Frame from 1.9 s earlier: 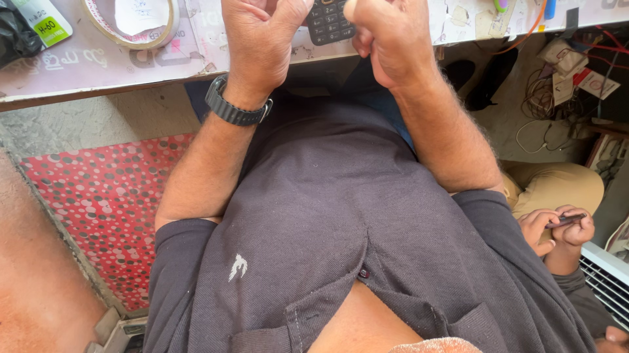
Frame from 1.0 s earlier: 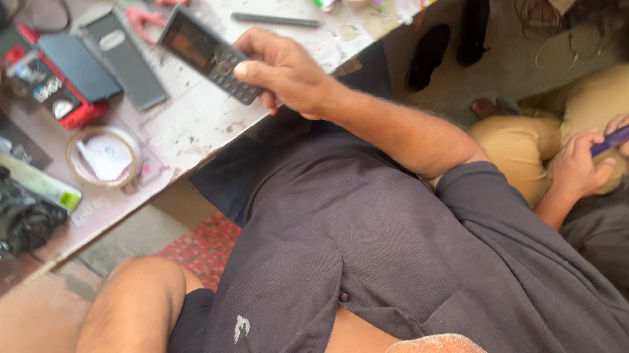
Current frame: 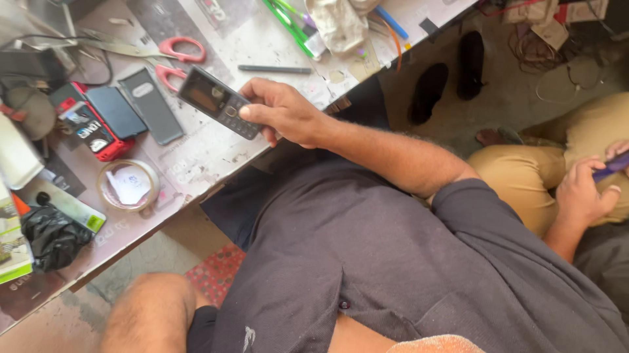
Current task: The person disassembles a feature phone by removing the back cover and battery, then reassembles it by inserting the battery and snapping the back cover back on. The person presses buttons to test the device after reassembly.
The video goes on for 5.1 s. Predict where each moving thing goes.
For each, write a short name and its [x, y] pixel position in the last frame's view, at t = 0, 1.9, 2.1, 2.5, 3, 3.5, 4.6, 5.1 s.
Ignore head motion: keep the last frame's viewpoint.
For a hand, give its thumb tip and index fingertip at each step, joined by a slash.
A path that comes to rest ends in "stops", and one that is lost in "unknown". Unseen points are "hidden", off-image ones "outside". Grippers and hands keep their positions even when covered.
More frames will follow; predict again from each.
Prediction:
black keypad feature phone: [222, 103] [264, 124] [260, 126] [261, 118] [256, 115] [255, 123] [268, 131] [274, 125]
left hand: [166, 329]/outside [240, 119]/[250, 117] [235, 116]/[248, 121] [230, 117]/[245, 118] unknown
right hand: [244, 112]/[236, 109] [275, 106]/[279, 100] [272, 134]/[268, 112] [266, 128]/[257, 111] [269, 119]/[242, 96] [271, 125]/[241, 102] [268, 124]/[262, 131] [275, 109]/[261, 125]

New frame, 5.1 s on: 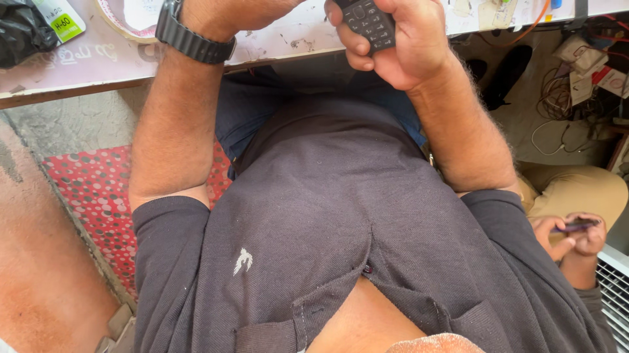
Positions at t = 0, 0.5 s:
black keypad feature phone: [364, 15] outside
right hand: outside/[347, 5] outside

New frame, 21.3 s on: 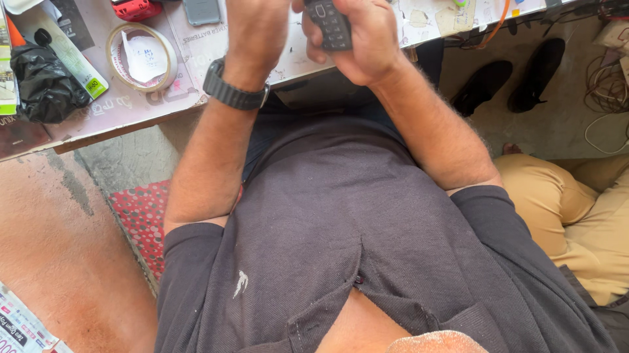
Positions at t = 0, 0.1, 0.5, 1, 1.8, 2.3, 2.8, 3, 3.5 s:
black keypad feature phone: [323, 14] [324, 16] [329, 28] [333, 17] [340, 20] [336, 23] [333, 33] [334, 36] [331, 40]
right hand: outside/[313, 2] outside/[309, 5] outside/[317, 14] [331, 52]/[322, 6] [332, 50]/[326, 5] [326, 56]/[321, 9] [340, 46]/[331, 40] [346, 44]/[336, 46] [337, 45]/[335, 42]

